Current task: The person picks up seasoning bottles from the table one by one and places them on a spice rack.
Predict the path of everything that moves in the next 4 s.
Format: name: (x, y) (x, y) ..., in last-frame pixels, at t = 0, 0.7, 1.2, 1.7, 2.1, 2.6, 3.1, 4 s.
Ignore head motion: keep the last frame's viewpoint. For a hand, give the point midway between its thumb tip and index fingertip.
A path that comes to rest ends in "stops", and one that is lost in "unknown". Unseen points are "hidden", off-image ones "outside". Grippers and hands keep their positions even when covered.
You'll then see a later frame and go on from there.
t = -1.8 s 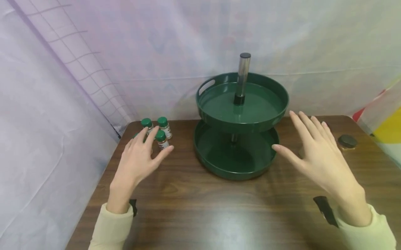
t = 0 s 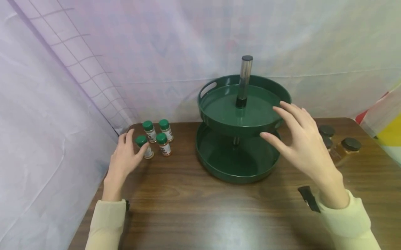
green-capped spice bottle with pale label: (145, 147) (145, 147) (145, 147) (143, 147) (139, 144) (145, 139) (152, 130) (166, 100)
left hand: (139, 136) (142, 140) (141, 140) (138, 140) (133, 136) (136, 130) (144, 120) (159, 87)

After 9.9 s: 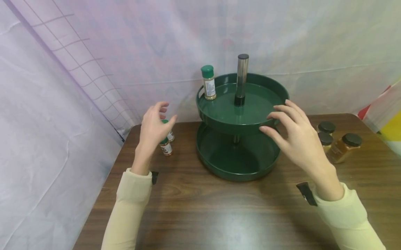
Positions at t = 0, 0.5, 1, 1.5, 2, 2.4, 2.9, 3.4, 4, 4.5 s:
green-capped bottle of red seasoning: (166, 147) (166, 147) (166, 147) (164, 144) (164, 144) (164, 144) (162, 142) (162, 134) (164, 118) (166, 106)
left hand: (171, 110) (166, 120) (163, 129) (162, 135) (163, 136) (162, 137) (160, 133) (159, 124) (161, 108) (164, 93)

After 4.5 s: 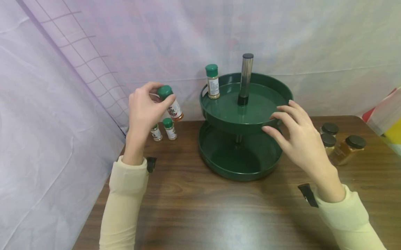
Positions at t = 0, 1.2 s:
green-capped bottle of red seasoning: (171, 103) (193, 80)
left hand: (168, 91) (191, 66)

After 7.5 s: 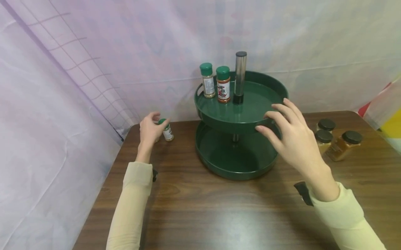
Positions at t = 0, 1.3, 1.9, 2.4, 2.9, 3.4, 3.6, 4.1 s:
green-capped spice bottle with white label: (167, 131) (167, 128) (166, 118) (167, 108) (168, 96) (176, 84) (182, 80) (197, 77)
left hand: (163, 116) (164, 119) (162, 108) (163, 95) (162, 82) (172, 67) (178, 63) (193, 61)

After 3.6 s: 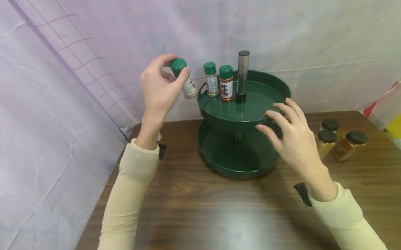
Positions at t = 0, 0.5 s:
green-capped spice bottle with white label: (185, 79) (199, 76)
left hand: (182, 63) (196, 60)

